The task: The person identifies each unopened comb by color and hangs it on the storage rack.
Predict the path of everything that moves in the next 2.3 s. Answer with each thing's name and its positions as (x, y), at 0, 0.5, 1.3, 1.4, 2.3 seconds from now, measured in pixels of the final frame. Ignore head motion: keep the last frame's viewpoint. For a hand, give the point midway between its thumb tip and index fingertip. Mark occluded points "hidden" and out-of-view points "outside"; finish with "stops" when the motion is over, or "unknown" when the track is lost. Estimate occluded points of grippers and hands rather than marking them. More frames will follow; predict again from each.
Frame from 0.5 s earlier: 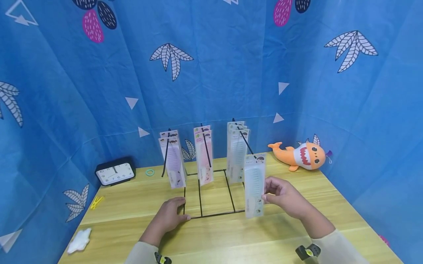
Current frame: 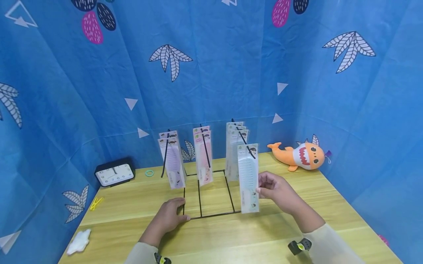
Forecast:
packaged light blue comb: (249, 178) (243, 168) (241, 164) (242, 163) (240, 160)
right hand: (256, 185) (251, 173) (248, 170) (249, 171) (252, 167)

